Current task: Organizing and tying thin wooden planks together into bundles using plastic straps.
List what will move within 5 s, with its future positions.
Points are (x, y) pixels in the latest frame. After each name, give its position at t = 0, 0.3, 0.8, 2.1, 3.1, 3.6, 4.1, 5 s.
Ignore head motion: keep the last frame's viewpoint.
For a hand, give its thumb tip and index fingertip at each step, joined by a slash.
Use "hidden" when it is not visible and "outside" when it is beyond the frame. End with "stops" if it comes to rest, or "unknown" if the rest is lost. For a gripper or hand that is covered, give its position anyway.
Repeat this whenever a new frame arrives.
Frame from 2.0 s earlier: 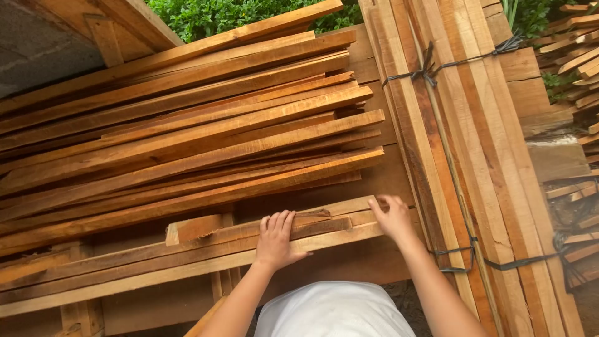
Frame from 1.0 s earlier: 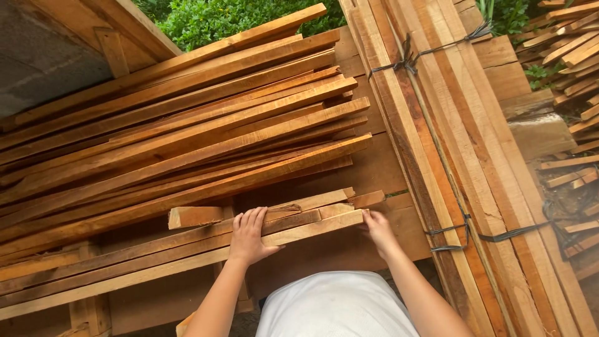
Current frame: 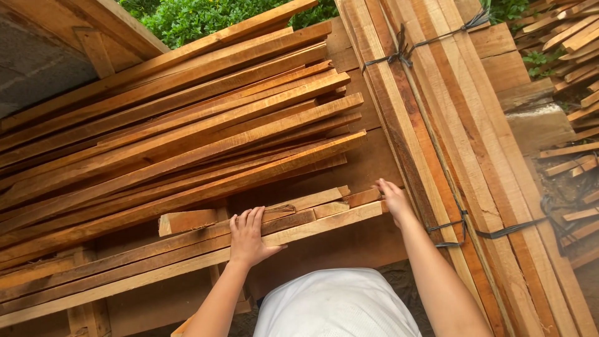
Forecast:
left hand: (282, 247)/(264, 208) (277, 251)/(264, 210) (276, 249)/(266, 208) (272, 253)/(269, 208) (282, 249)/(283, 203) (287, 247)/(286, 202) stops
right hand: (380, 179)/(376, 182) (371, 181)/(363, 192) (374, 178)/(363, 190) (356, 191)/(354, 195) (356, 182)/(355, 186) (363, 180)/(354, 187) (364, 183)/(358, 192) (371, 180)/(365, 189)

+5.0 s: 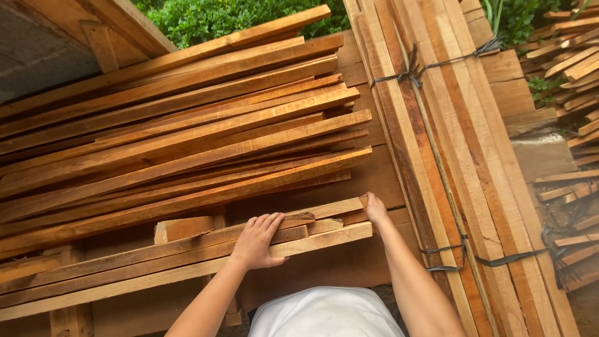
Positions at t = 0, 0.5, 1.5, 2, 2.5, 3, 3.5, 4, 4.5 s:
right hand: (368, 193)/(362, 201) (348, 213)/(347, 194) (358, 188)/(349, 198) (332, 245)/(332, 215) (330, 243)/(328, 217) (353, 237)/(362, 202) (342, 240)/(343, 224) (332, 244)/(327, 215) (339, 241)/(335, 214)

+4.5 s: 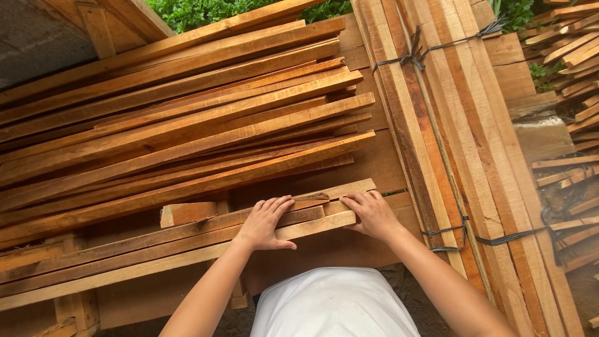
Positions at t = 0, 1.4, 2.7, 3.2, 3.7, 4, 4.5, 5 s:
left hand: (295, 251)/(294, 201) (299, 241)/(294, 197) (297, 243)/(294, 194) (299, 243)/(294, 192) (299, 242)/(294, 192) (298, 240)/(294, 192) (300, 225)/(293, 191) (315, 196)/(311, 190)
right hand: (345, 226)/(343, 199) (355, 174)/(365, 178) (409, 171)/(397, 177) (390, 175)/(377, 179) (376, 176)/(377, 184) (377, 174)/(376, 185) (364, 170)/(364, 179) (365, 171)/(364, 176)

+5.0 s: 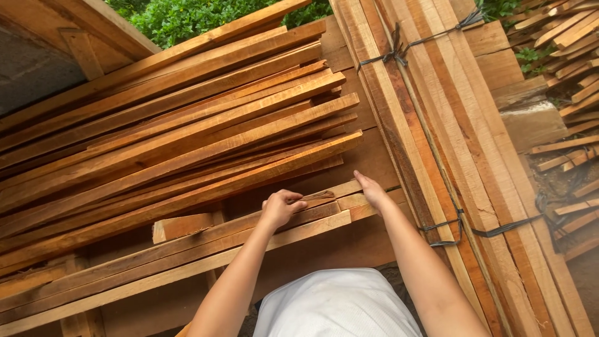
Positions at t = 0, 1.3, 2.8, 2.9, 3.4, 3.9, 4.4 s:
left hand: (305, 204)/(302, 198) (319, 237)/(313, 208) (347, 225)/(346, 206) (347, 224)/(345, 208) (345, 225)/(343, 209) (326, 232)/(313, 189) (326, 232)/(313, 189)

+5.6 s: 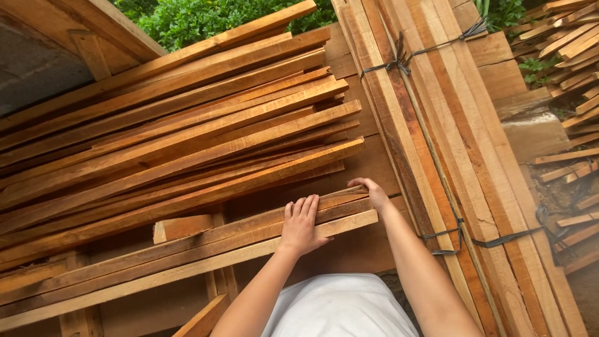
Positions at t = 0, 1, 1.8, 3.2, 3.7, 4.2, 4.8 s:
bunch of thin wooden planks: (197, 253) (154, 281) (135, 285) (121, 291) (114, 293) (114, 295) (110, 299)
left hand: (327, 241)/(316, 197) (254, 255)/(250, 228) (175, 292)/(156, 261) (141, 305)/(122, 277) (144, 304)/(121, 271) (141, 304)/(125, 273) (114, 326)/(117, 329)
right hand: (361, 180)/(349, 181) (276, 236)/(277, 230) (245, 276)/(246, 236) (153, 308)/(136, 269) (140, 313)/(132, 269) (141, 311)/(126, 270) (145, 311)/(128, 272)

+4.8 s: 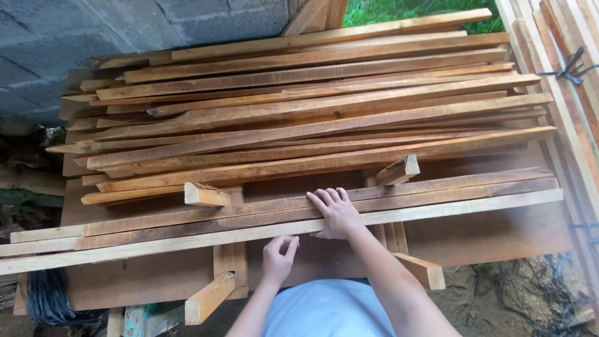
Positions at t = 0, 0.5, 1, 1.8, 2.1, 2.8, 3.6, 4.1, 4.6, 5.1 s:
bunch of thin wooden planks: (281, 218) (281, 225) (286, 225) (284, 218) (283, 218) (283, 221) (283, 217) (285, 218) (250, 222) (224, 233)
left hand: (296, 241)/(296, 245) (279, 222)/(289, 223) (278, 222)/(285, 225) (298, 234)/(300, 245) (304, 241)/(287, 200) (300, 235)/(297, 200) (303, 235)/(298, 198) (293, 231)/(282, 213) (161, 246)/(171, 259) (137, 234)/(175, 250)
right hand: (314, 236)/(310, 192) (297, 221)/(311, 203) (296, 216)/(307, 209) (296, 215)/(301, 184) (314, 241)/(308, 198) (322, 235)/(309, 199) (323, 236)/(311, 198) (280, 240)/(271, 215) (175, 240)/(180, 208) (145, 232)/(185, 228)

